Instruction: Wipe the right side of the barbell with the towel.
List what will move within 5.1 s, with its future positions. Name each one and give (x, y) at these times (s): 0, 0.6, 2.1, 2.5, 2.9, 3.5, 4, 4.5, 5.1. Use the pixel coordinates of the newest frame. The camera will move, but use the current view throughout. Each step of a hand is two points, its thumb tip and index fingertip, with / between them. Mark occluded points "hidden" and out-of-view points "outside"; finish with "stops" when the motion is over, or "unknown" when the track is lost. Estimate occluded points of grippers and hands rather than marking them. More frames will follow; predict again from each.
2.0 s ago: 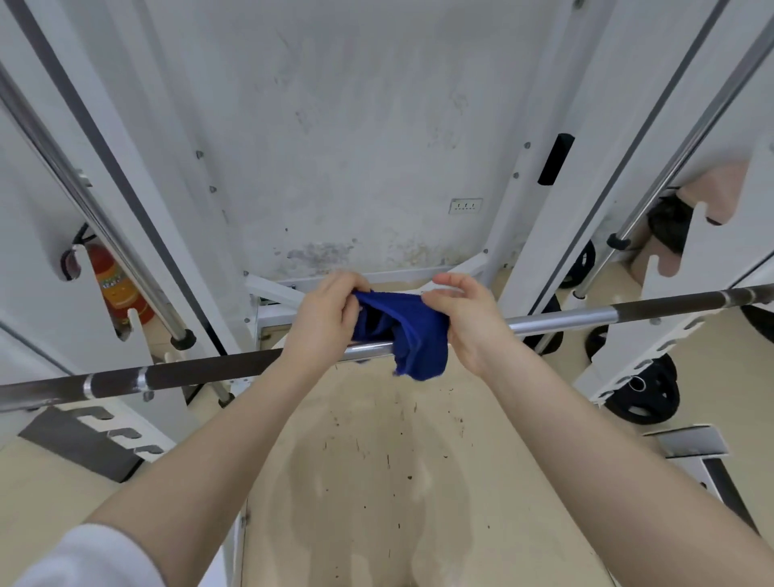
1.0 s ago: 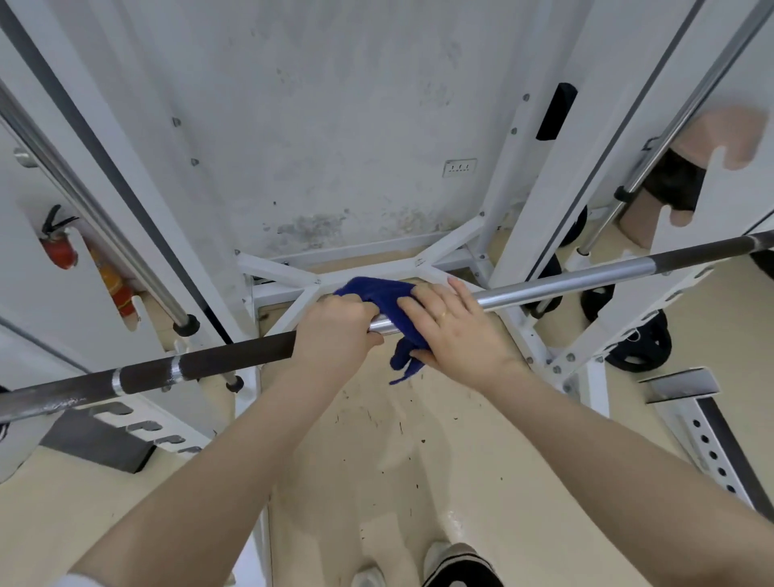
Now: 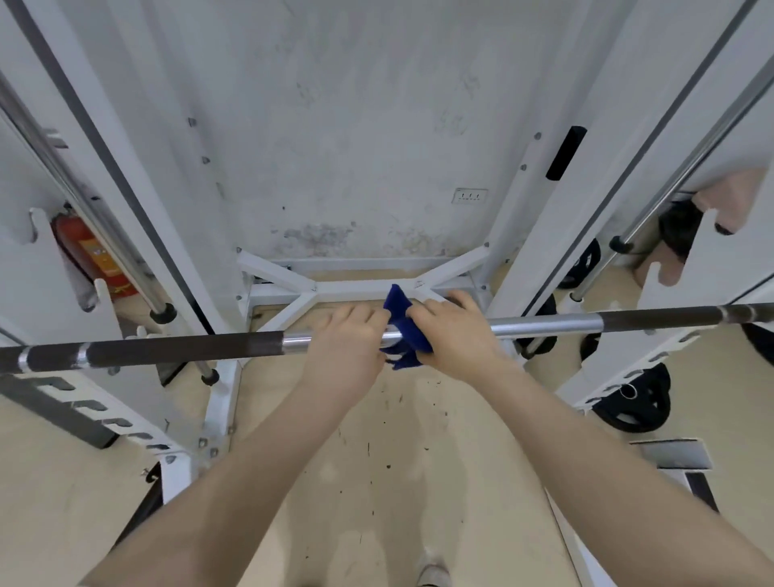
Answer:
blue towel: (405, 327) (477, 342) (480, 331) (490, 367) (519, 364) (548, 332) (574, 343) (602, 341) (650, 341)
left hand: (374, 363)/(382, 329) (427, 330)/(423, 311) (455, 329)/(448, 313) (451, 328)/(447, 316) (478, 323)/(485, 309) (483, 319)/(491, 312) (570, 320)/(564, 305) (589, 339)/(584, 319) (594, 328)/(582, 314)
right hand: (420, 342)/(417, 324) (481, 341)/(486, 318) (488, 334)/(496, 330) (505, 328)/(509, 331) (539, 305)/(540, 328) (560, 321)/(548, 317) (589, 312)/(581, 316) (610, 304)/(605, 317) (662, 291)/(649, 287)

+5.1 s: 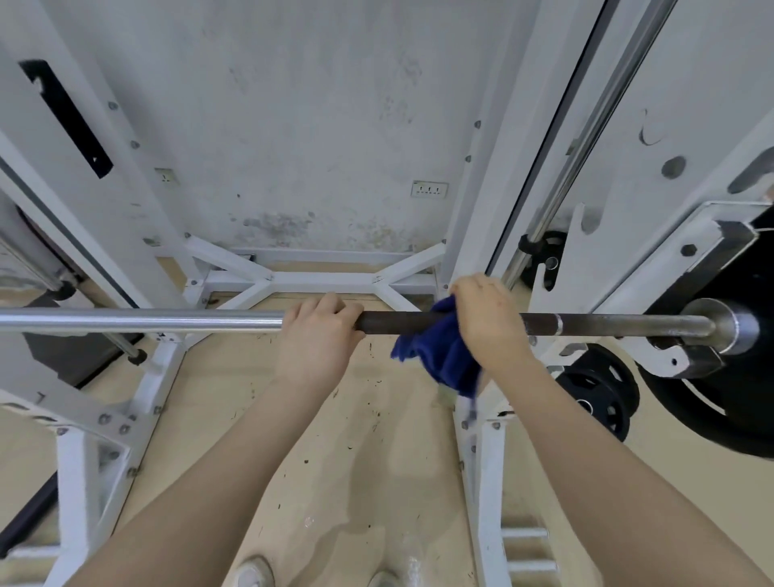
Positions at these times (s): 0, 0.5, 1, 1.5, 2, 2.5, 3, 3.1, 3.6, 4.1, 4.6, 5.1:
blue towel: (444, 349) (358, 353) (386, 323) (364, 323) (354, 313) (358, 296) (362, 351) (342, 366) (364, 359) (480, 348) (577, 348) (580, 346)
left hand: (358, 329)/(353, 312) (346, 321)/(348, 288) (366, 306)/(370, 264) (333, 263)/(340, 253) (353, 288)/(376, 271) (323, 304)/(341, 303) (328, 320)/(328, 307) (326, 318)/(328, 305) (335, 321)/(357, 278) (449, 317)/(455, 279) (498, 322)/(483, 306) (497, 319)/(484, 306)
right hand: (459, 292)/(453, 288) (370, 314)/(371, 311) (400, 274)/(383, 269) (340, 285)/(351, 264) (363, 270)/(368, 240) (353, 294)/(377, 282) (373, 281)/(382, 300) (331, 287)/(342, 310) (371, 300)/(380, 315) (492, 296)/(490, 307) (589, 294)/(582, 299) (576, 296)/(569, 300)

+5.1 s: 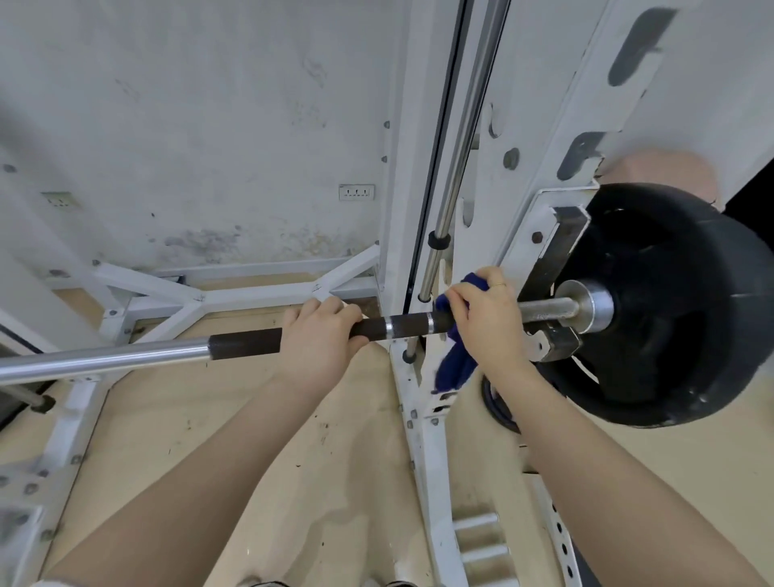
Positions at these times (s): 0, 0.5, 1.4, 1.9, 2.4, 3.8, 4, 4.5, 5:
blue towel: (458, 341) (414, 353) (278, 374) (240, 457) (217, 385) (377, 364) (441, 346) (449, 347) (489, 340)
left hand: (367, 326)/(357, 313) (327, 320)/(335, 295) (206, 347)/(212, 330) (193, 342)/(214, 335) (188, 336)/(211, 334) (337, 317)/(362, 296) (369, 321)/(380, 306) (403, 319)/(411, 302) (401, 319)/(408, 304)
right hand: (448, 292)/(446, 296) (420, 283)/(420, 290) (261, 315)/(273, 324) (271, 368)/(262, 387) (251, 361)/(221, 360) (414, 339)/(400, 321) (455, 349)/(453, 341) (477, 336)/(468, 326) (533, 279)/(515, 293)

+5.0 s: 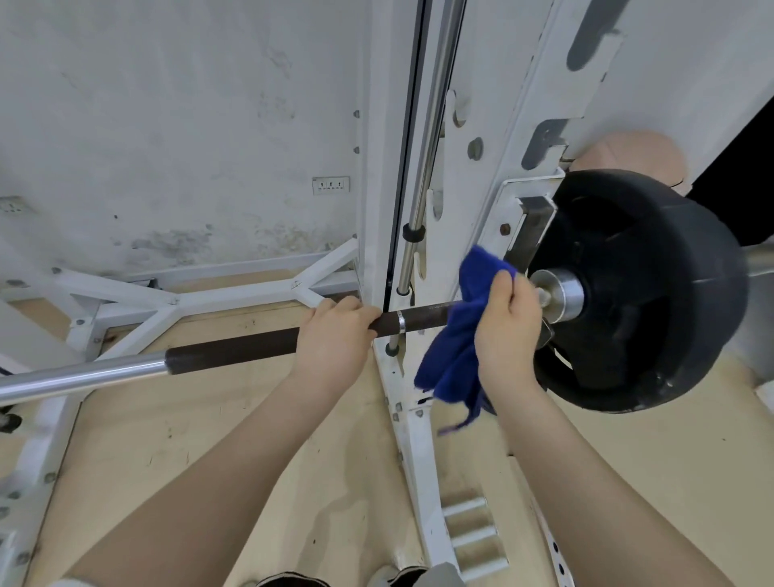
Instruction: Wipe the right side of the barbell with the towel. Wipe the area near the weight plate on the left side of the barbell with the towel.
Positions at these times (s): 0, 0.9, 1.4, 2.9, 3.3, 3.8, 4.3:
blue towel: (461, 336) (442, 424) (706, 507) outside (689, 299) (722, 316) (749, 288)
left hand: (371, 319)/(378, 302) (363, 343)/(381, 327) (695, 431)/(686, 441) outside (735, 203)/(717, 189) (726, 221)/(722, 232) (722, 268)/(711, 255)
right hand: (502, 272)/(484, 287) (446, 332)/(429, 333) (707, 440)/(723, 423) outside (694, 243)/(705, 217) (715, 244)/(691, 264) (759, 238)/(750, 254)

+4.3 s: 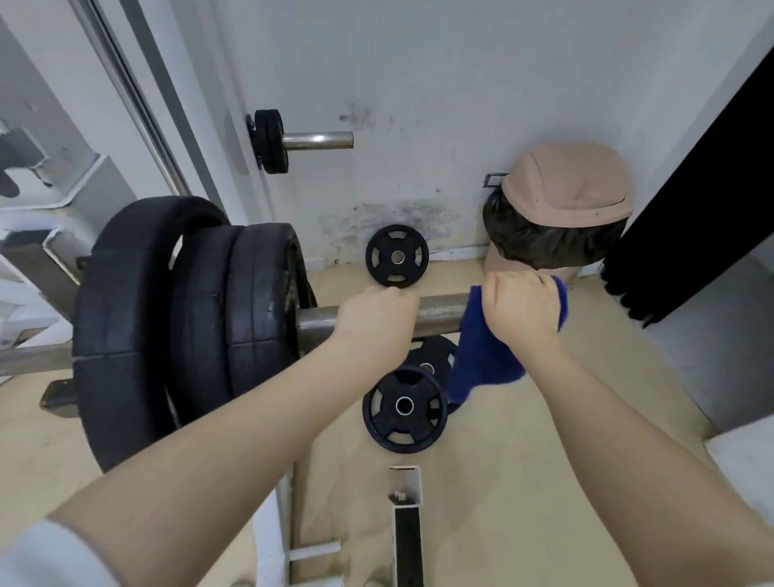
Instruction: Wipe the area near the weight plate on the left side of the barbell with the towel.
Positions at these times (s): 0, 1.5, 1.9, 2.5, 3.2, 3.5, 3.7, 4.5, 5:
blue towel: (490, 343) (461, 340) (388, 353) (353, 335) (345, 350) (344, 353) (349, 363) (486, 325) (464, 322)
left hand: (401, 320)/(403, 301) (408, 320)/(408, 295) (361, 291)/(386, 268) (282, 352)/(304, 255) (289, 340)/(296, 252) (309, 302)/(283, 264) (303, 316)/(276, 288) (366, 327)/(369, 295) (347, 319)/(365, 301)
right hand: (499, 281)/(500, 299) (496, 311)/(481, 298) (407, 328)/(411, 324) (355, 311)/(357, 310) (338, 282)/(354, 303) (335, 302)/(363, 318) (340, 292)/(359, 310) (508, 279)/(500, 290) (484, 293)/(503, 276)

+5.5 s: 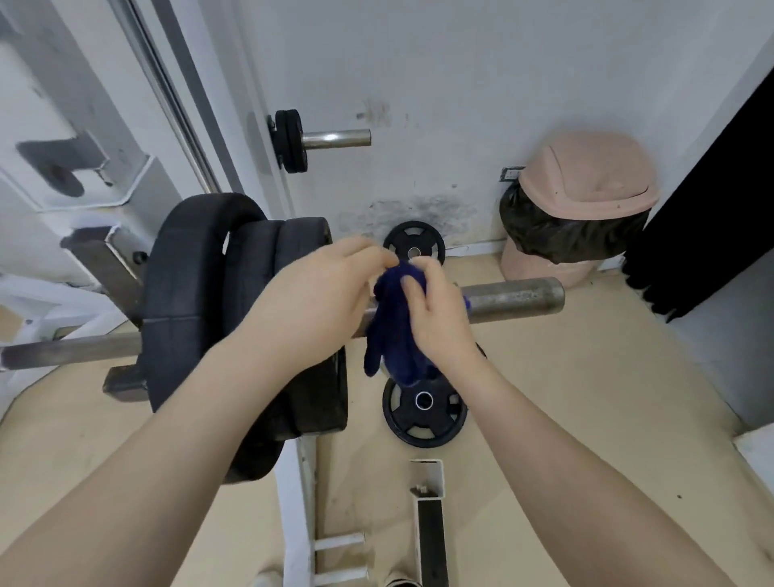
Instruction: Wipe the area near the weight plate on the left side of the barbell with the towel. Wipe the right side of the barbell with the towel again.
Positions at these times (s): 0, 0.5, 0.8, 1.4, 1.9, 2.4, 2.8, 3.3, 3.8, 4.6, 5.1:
blue towel: (400, 324) (166, 371) outside outside outside outside outside outside outside outside outside
left hand: (374, 274)/(403, 245) (85, 322)/(117, 308) outside outside outside outside outside outside outside outside outside
right hand: (407, 274)/(398, 271) (151, 243)/(164, 260) outside outside outside outside outside outside outside outside outside

